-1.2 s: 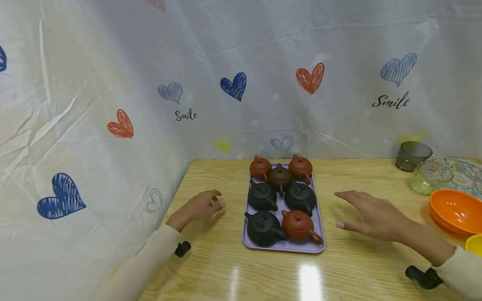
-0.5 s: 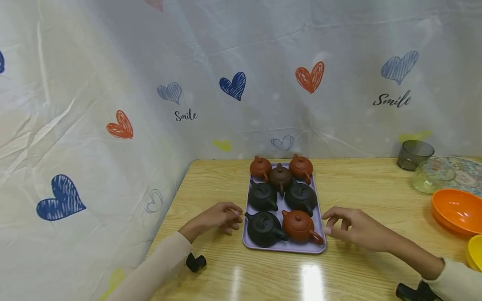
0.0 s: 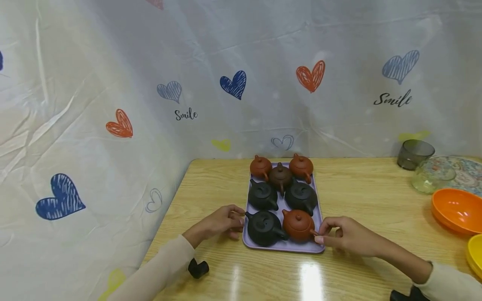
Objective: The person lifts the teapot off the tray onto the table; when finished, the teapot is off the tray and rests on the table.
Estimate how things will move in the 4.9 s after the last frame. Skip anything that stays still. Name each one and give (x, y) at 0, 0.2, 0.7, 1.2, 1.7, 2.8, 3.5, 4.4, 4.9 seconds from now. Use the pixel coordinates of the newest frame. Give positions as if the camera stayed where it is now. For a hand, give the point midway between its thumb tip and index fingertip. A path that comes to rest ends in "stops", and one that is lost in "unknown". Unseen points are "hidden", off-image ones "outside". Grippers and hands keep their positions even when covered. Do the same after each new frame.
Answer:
red-brown clay teapot: (299, 225) (299, 225) (299, 225) (299, 225) (298, 224) (301, 227) (317, 213) (331, 183) (336, 173)
right hand: (317, 241) (316, 242) (314, 242) (312, 240) (313, 234) (317, 235) (338, 219) (349, 185) (353, 172)

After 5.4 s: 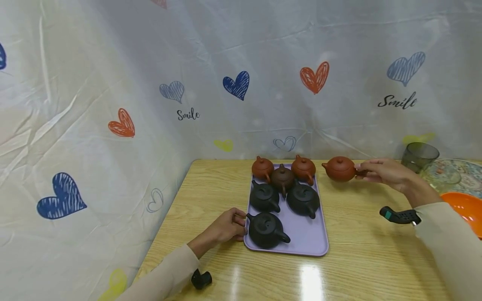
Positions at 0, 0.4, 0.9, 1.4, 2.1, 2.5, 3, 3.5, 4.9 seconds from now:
right hand: (356, 168) (352, 166) (349, 163) (349, 164) (346, 164) (355, 161) (349, 166) (327, 192) (313, 211)

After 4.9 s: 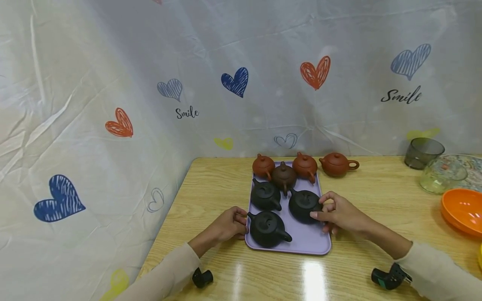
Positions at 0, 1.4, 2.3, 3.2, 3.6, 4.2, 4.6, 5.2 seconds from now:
black clay teapot: (305, 206) (305, 205) (306, 206) (309, 209) (312, 206) (324, 196) (329, 192) (337, 188)
right hand: (315, 209) (320, 213) (321, 213) (324, 210) (329, 207) (344, 196) (350, 193) (358, 187)

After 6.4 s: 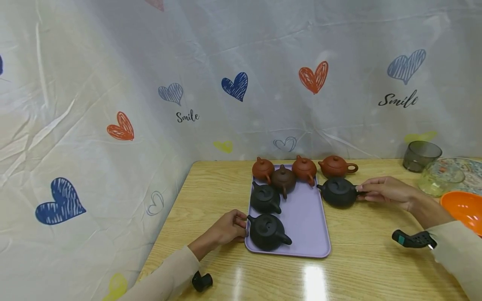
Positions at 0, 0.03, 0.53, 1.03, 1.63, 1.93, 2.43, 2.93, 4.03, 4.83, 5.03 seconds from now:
right hand: (359, 190) (358, 190) (358, 189) (358, 188) (363, 178) (340, 189) (305, 212) (286, 236) (285, 247) (285, 235) (286, 234)

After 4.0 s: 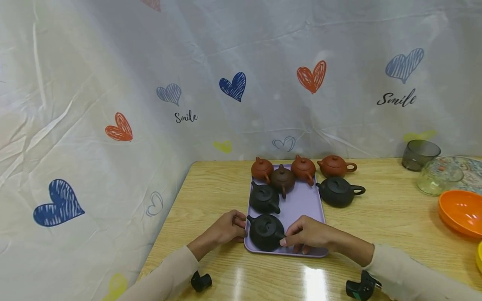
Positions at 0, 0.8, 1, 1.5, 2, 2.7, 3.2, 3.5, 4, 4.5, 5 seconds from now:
wide black clay teapot: (267, 232) (269, 231) (269, 231) (275, 231) (281, 227) (297, 220) (309, 221) (317, 220) (331, 218) (341, 218) (345, 220)
right hand: (284, 246) (284, 235) (285, 234) (290, 231) (299, 228) (319, 219) (330, 222) (340, 219) (353, 217) (363, 217) (366, 219)

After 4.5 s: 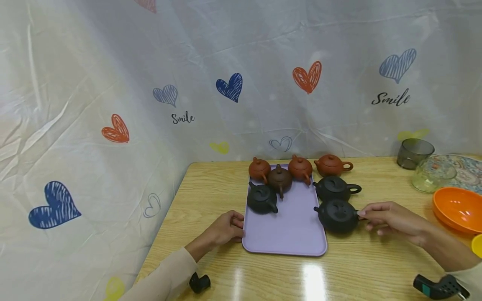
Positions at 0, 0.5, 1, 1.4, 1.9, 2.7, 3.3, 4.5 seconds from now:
right hand: (359, 215) (362, 217) (362, 217) (361, 216) (360, 217) (366, 211) (327, 204) (270, 210)

